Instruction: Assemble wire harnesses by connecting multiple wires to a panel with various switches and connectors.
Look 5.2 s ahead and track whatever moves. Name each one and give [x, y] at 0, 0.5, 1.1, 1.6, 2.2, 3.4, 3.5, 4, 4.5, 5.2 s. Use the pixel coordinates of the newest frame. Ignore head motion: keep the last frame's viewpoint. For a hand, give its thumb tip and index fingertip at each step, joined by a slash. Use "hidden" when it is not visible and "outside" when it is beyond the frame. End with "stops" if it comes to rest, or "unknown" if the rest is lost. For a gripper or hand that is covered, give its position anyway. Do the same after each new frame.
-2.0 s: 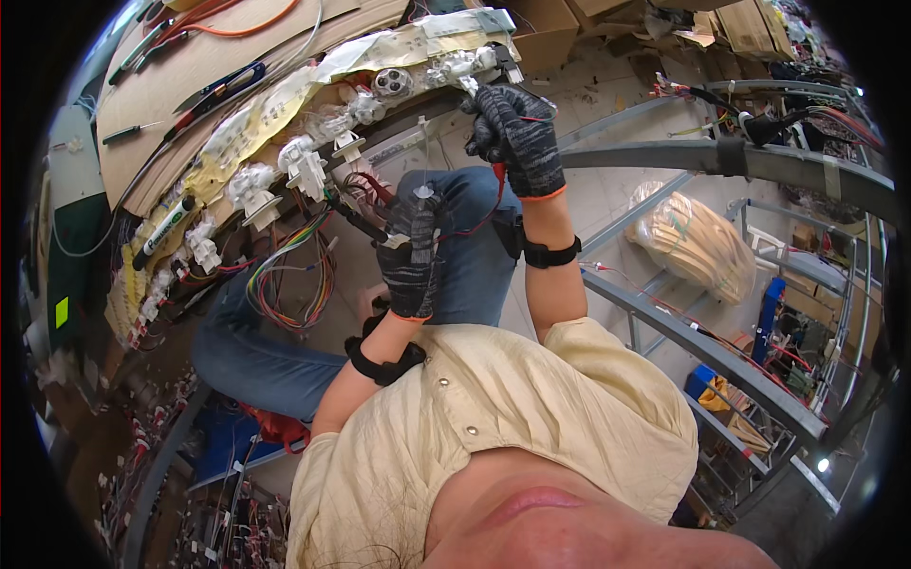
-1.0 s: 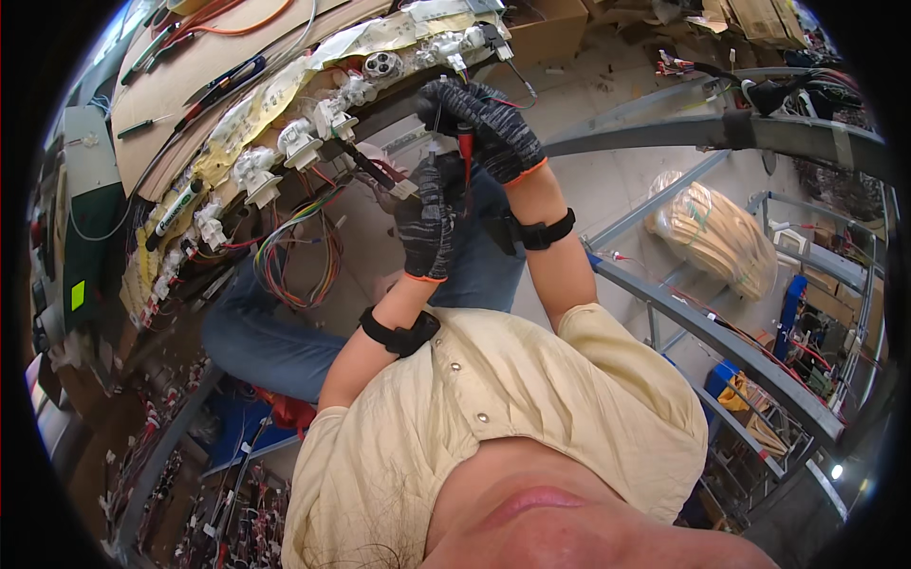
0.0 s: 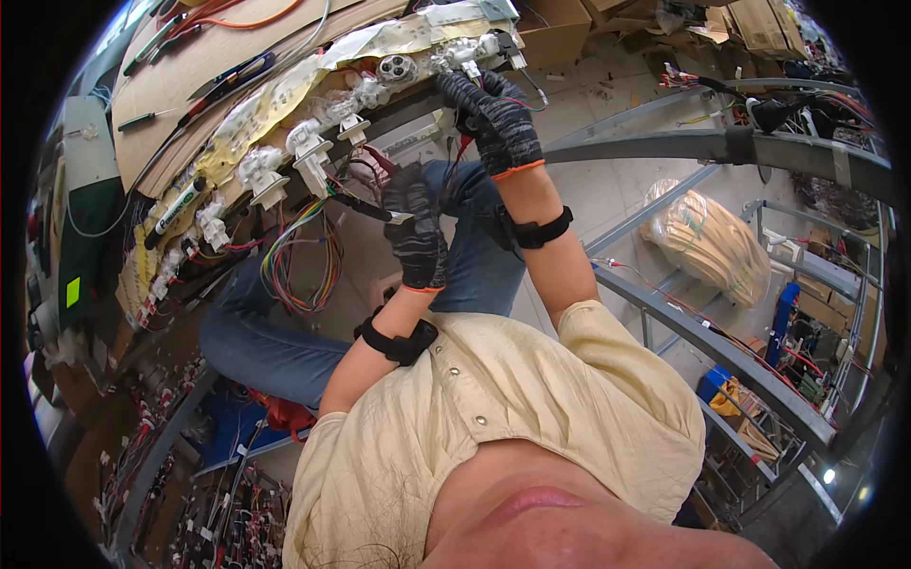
multicolored wire harness: [327, 213] [319, 216] [310, 224] [308, 221] [313, 217] [311, 232] [304, 237] [295, 240] [308, 243] [285, 316]
black and white marker pen: [177, 209] [177, 209] [177, 209] [177, 209] [177, 209] [177, 209] [177, 209] [177, 209] [177, 209] [257, 222]
left hand: [420, 188]/[415, 171] [393, 221]/[392, 202] [385, 200]/[367, 171] [416, 192]/[410, 162] [436, 169]/[433, 136] [211, 263]/[218, 256] [201, 262]/[207, 259] [199, 252]/[203, 256] [213, 288]/[216, 285] [211, 276]/[207, 261]
right hand: [446, 84]/[445, 79] [459, 91]/[461, 90] [386, 141]/[375, 127] [430, 115]/[414, 113] [427, 82]/[422, 54] [413, 67]/[417, 40] [417, 54]/[416, 42] [408, 58]/[405, 43] [423, 51]/[421, 35] [231, 261]/[239, 255]

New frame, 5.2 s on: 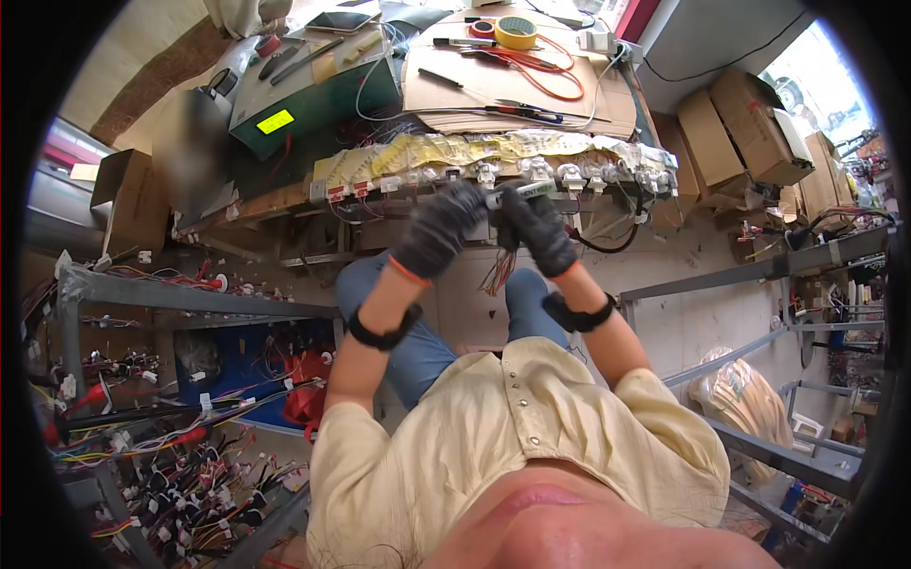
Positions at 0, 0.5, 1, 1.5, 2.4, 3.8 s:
multicolored wire harness: [507, 256] [495, 247] [515, 231] [529, 218] [538, 311] [522, 338]
black and white marker pen: [521, 192] [479, 138] [485, 146] [447, 192] [450, 111] [450, 111]
left hand: [467, 197]/[471, 187] [432, 233]/[434, 223] [450, 179]/[448, 163] [414, 196]/[398, 180] [376, 394]/[348, 383] [467, 447]/[460, 438]
right hand: [510, 193]/[502, 199] [449, 152]/[468, 153] [449, 155]/[452, 160] [442, 218]/[448, 208] [590, 198]/[610, 172] [561, 218]/[564, 205]

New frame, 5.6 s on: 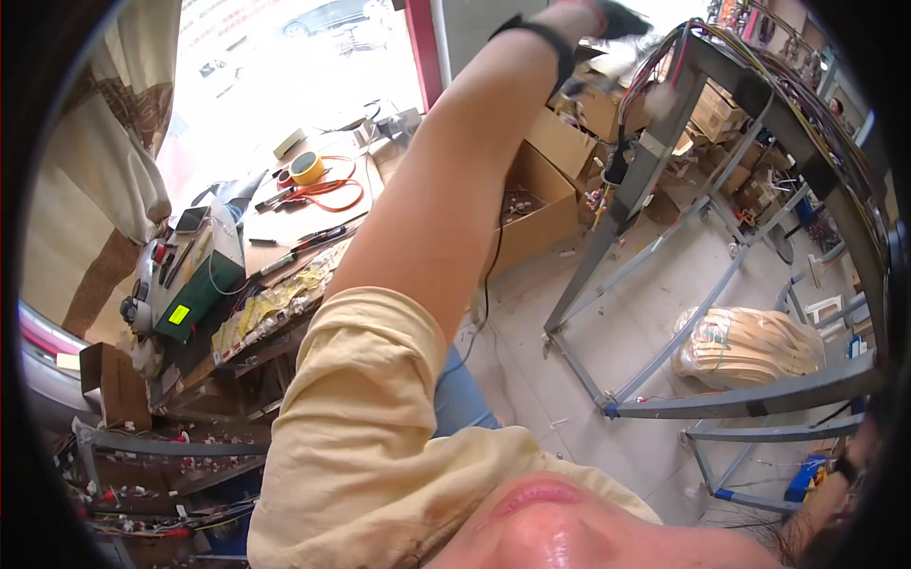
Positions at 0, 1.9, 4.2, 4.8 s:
multicolored wire harness: hidden [316, 519] [350, 496] [288, 466]
left hand: [624, 28]/[627, 25] [325, 545]/[309, 528] [309, 462]/[297, 451] [300, 482]/[301, 473]
right hand: [839, 426]/[847, 438] [305, 445]/[302, 489] [376, 369]/[376, 356] [266, 381]/[262, 374]

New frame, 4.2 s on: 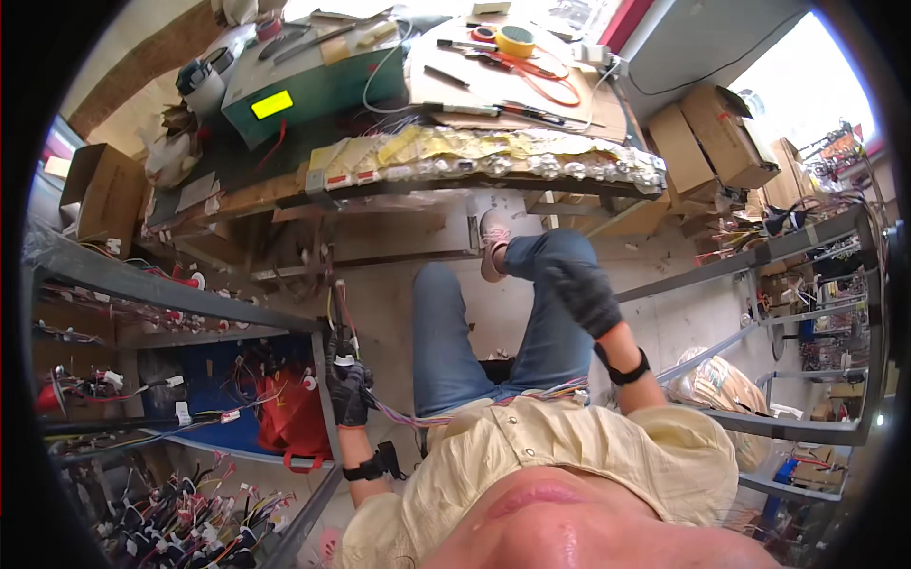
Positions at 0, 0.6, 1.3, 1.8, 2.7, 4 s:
multicolored wire harness: [406, 417] [363, 370] [354, 343] [352, 348] [364, 345] [373, 323]
left hand: [361, 363]/[347, 344] [355, 390]/[357, 377] [355, 369]/[350, 359] [363, 364]/[350, 357] [369, 359]/[360, 353] [375, 319]/[362, 306]
right hand: [557, 277]/[558, 264] [375, 240]/[361, 230] [345, 223]/[333, 212] [341, 216]/[334, 207] [345, 234]/[349, 226] [388, 208]/[384, 202]

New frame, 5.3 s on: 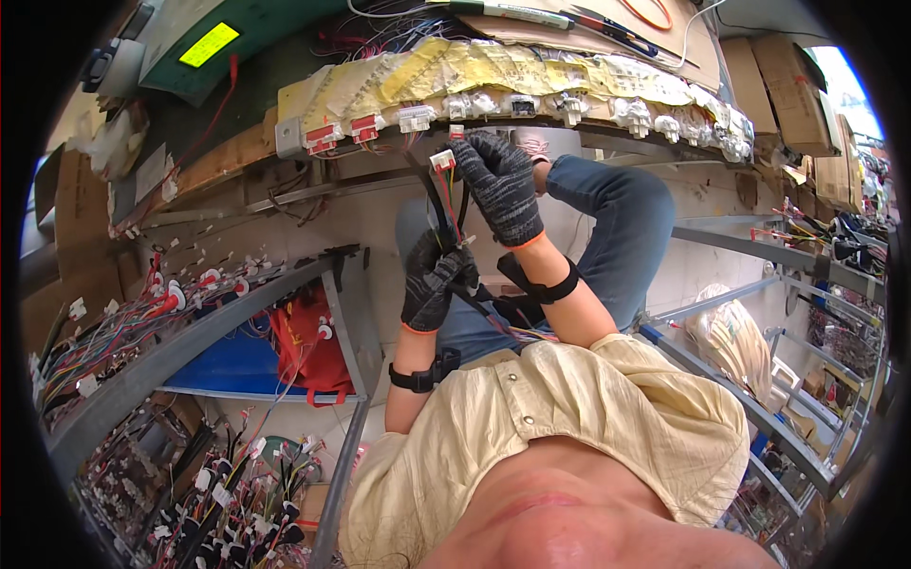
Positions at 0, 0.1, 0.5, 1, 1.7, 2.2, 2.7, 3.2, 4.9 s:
multicolored wire harness: [467, 277] [467, 268] [468, 270] [483, 267] [479, 264] [546, 288] [573, 327] [550, 333] [550, 280]
left hand: [457, 253]/[459, 239] [463, 248]/[465, 236] [463, 236]/[467, 229] [472, 220]/[470, 210] [457, 224]/[454, 212] [414, 272]/[405, 262] [567, 333]/[563, 323] [509, 338]/[506, 327] [492, 302]/[482, 287]
right hand: [457, 150]/[452, 157] [455, 145]/[451, 151] [460, 137]/[459, 141] [494, 150]/[493, 150] [517, 133]/[514, 138] [638, 221]/[648, 216] [640, 337]/[635, 327] [613, 294]/[616, 287] [637, 260]/[634, 258]

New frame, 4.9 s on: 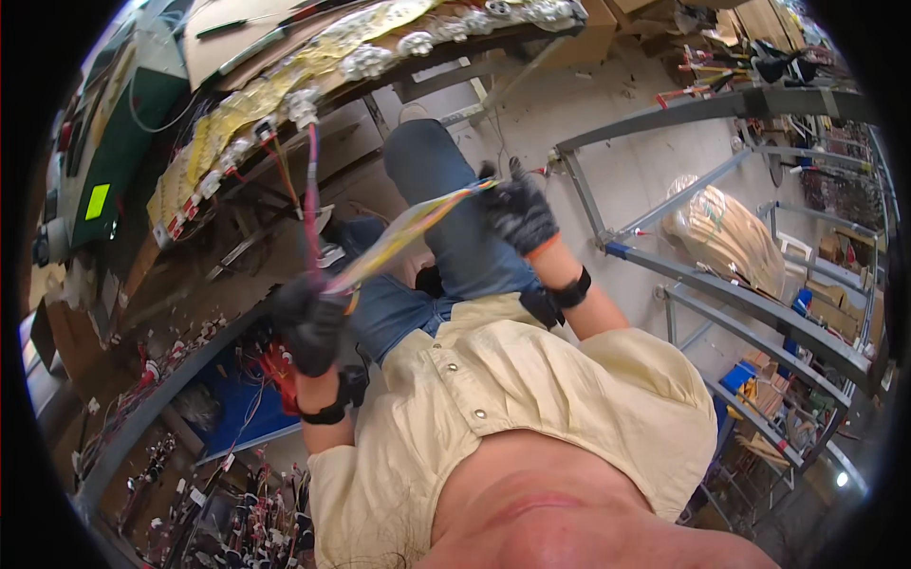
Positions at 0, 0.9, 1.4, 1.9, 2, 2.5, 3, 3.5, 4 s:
multicolored wire harness: [384, 249] [381, 253] [376, 198] [371, 168] [373, 164] [380, 164] [458, 225] [414, 217] [417, 200]
left hand: [327, 293]/[313, 285] [419, 229]/[420, 210] [394, 166]/[398, 166] [380, 137]/[372, 121] [377, 124]/[377, 116] [391, 148]/[374, 124] [429, 139]/[400, 114] [470, 179]/[459, 174] [474, 142]/[462, 122]
right hand: [491, 185]/[481, 185] [467, 152]/[471, 140] [425, 86]/[423, 72] [437, 71]/[443, 68] [461, 97]/[461, 99] [476, 109]/[436, 112] [495, 163]/[487, 167] [523, 140]/[530, 124] [465, 79]/[484, 77]

